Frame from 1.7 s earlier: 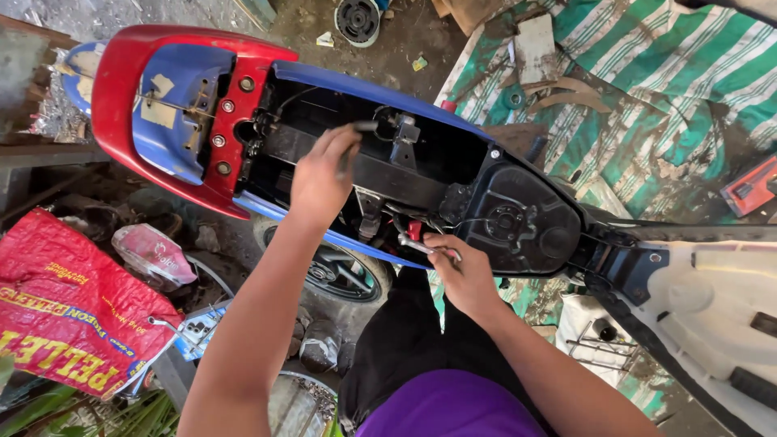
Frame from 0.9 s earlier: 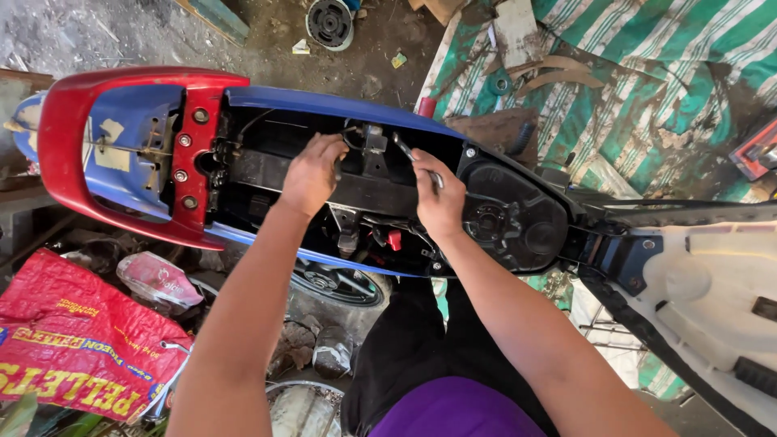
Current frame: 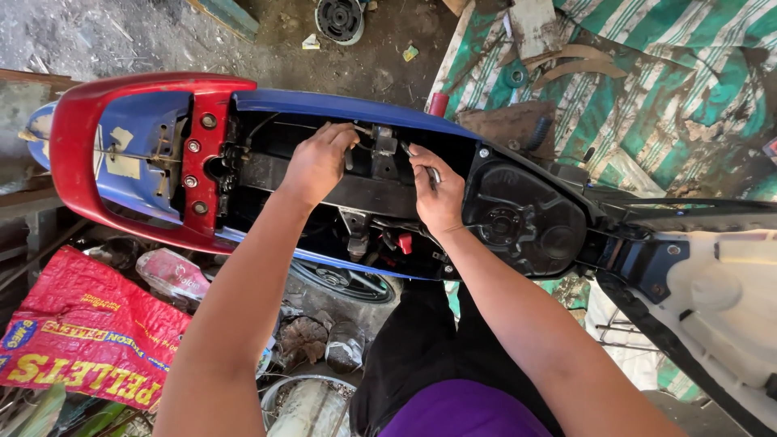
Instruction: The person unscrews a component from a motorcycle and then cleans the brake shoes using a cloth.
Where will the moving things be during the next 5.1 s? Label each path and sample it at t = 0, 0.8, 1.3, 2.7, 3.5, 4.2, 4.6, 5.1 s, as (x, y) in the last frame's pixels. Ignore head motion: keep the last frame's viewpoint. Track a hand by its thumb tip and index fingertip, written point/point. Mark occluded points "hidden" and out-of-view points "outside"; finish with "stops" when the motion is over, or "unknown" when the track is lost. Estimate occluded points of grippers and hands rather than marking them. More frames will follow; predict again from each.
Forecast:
silver combination wrench: (420, 163) (421, 162) (420, 166) (405, 166) (431, 125) (434, 124) (427, 160) (417, 169)
dark L-shaped socket wrench: (350, 151) (351, 157) (354, 173) (357, 177) (354, 184) stops
left hand: (352, 144)/(355, 141) (352, 149)/(359, 142) (362, 161)/(362, 159) (367, 162)/(363, 157) (359, 162)/(365, 152) stops
right hand: (417, 162)/(410, 159) (418, 164)/(412, 160) (416, 166)/(410, 161) (408, 207)/(409, 171) (429, 119)/(429, 120) (439, 115)/(437, 119) (437, 178)/(431, 160) (422, 189)/(419, 169)

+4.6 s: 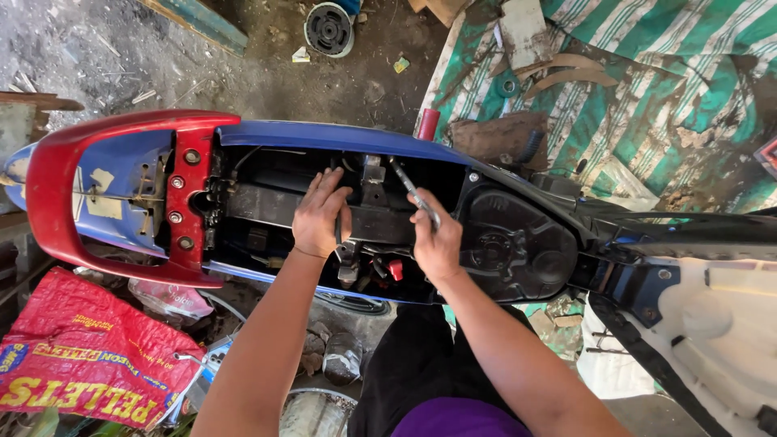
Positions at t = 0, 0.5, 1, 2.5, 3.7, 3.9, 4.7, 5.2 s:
silver combination wrench: (413, 192) (402, 202) (397, 206) (395, 206) (414, 159) (421, 160) (401, 206) (395, 208)
right hand: (422, 210)/(417, 191) (407, 222)/(405, 201) (396, 228)/(395, 212) (399, 227)/(396, 210) (413, 153)/(402, 161) (424, 150)/(416, 157) (398, 210)/(394, 191) (386, 216)/(388, 197)

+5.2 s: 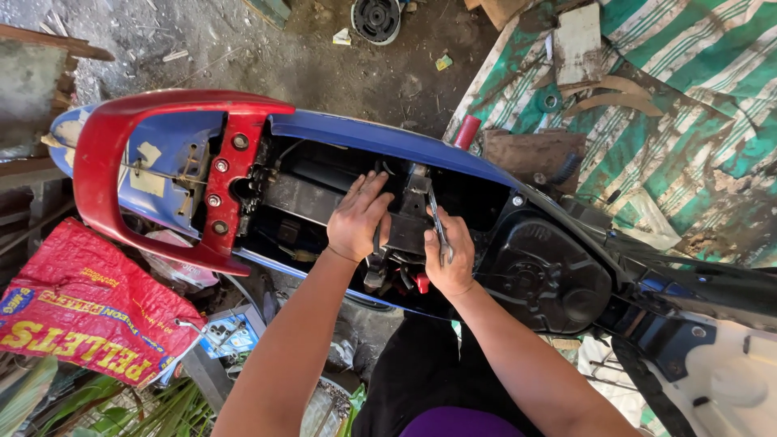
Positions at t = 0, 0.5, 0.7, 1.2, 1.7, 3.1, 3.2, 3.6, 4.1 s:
silver combination wrench: (438, 223) (436, 222) (436, 222) (452, 192) (467, 191) (454, 196) (466, 172) (479, 188) (438, 225)
right hand: (429, 230)/(433, 210) (426, 231)/(430, 208) (425, 232)/(430, 210) (455, 181)/(449, 185) (462, 185)/(455, 185) (454, 185)/(441, 186) (468, 153)/(452, 163) (480, 176)/(468, 179) (431, 222)/(428, 206)

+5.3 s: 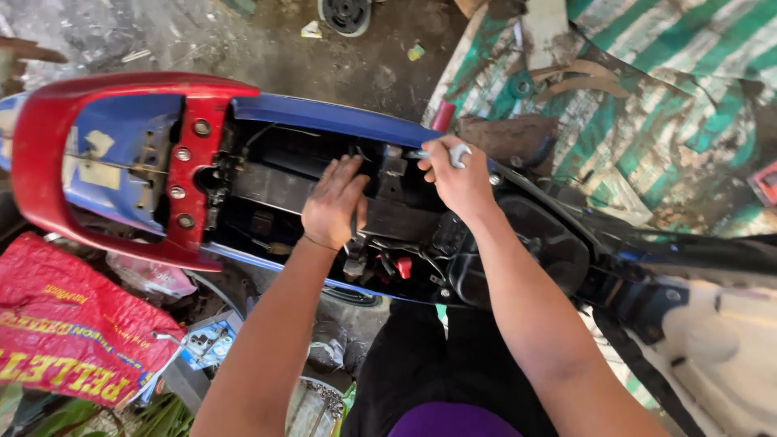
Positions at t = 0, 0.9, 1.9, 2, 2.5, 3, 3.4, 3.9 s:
silver combination wrench: (437, 154) (624, 297) (539, 271) (539, 271) (539, 271) (539, 271) hidden hidden
dark L-shaped socket wrench: hidden (441, 254) (528, 305) (528, 305) (528, 305) (528, 305) hidden hidden
left hand: (365, 191)/(366, 176) (456, 256)/(445, 238) (355, 393)/(344, 376) (320, 418)/(300, 412) outside outside (82, 344)/(85, 332) outside
right hand: (434, 148)/(422, 153) (584, 295)/(586, 310) (488, 374)/(487, 361) (472, 375)/(471, 359) (347, 308)/(372, 267) (340, 302)/(377, 270) (347, 287)/(372, 278) (312, 294)/(364, 292)

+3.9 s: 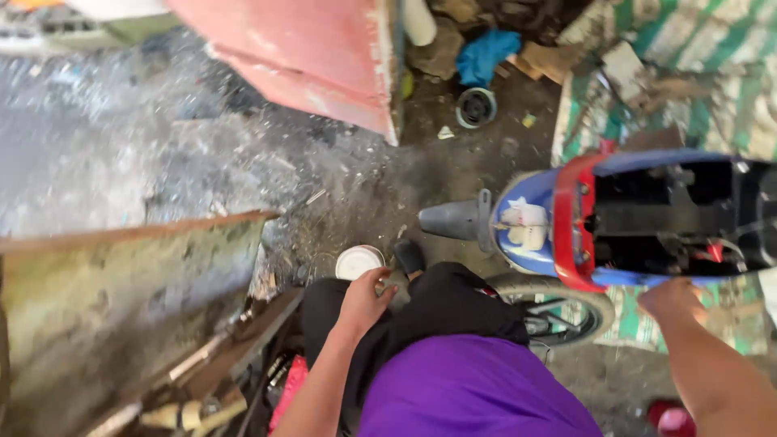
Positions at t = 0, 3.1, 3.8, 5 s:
motorcycle wheel with tire: (554, 313) (539, 354) (435, 277) (413, 292)
left hand: (396, 287)/(391, 271) (513, 248)/(543, 217) (569, 292)/(589, 252) (526, 250)/(548, 227)
right hand: (650, 299)/(695, 280) (571, 381)/(548, 359) (467, 327)/(459, 293) (452, 340)/(449, 307)

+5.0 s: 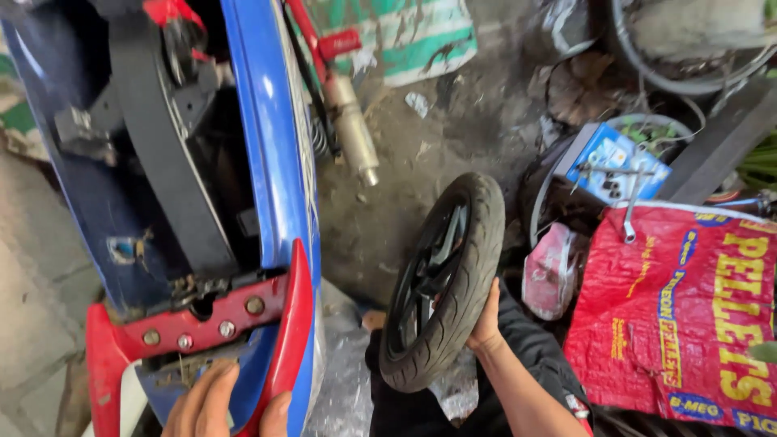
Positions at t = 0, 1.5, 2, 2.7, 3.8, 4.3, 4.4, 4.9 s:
motorcycle wheel with tire: (442, 282) (404, 142) stops
right hand: (482, 274)/(439, 281) (502, 179)/(509, 194) (714, 131)/(709, 152) outside unknown

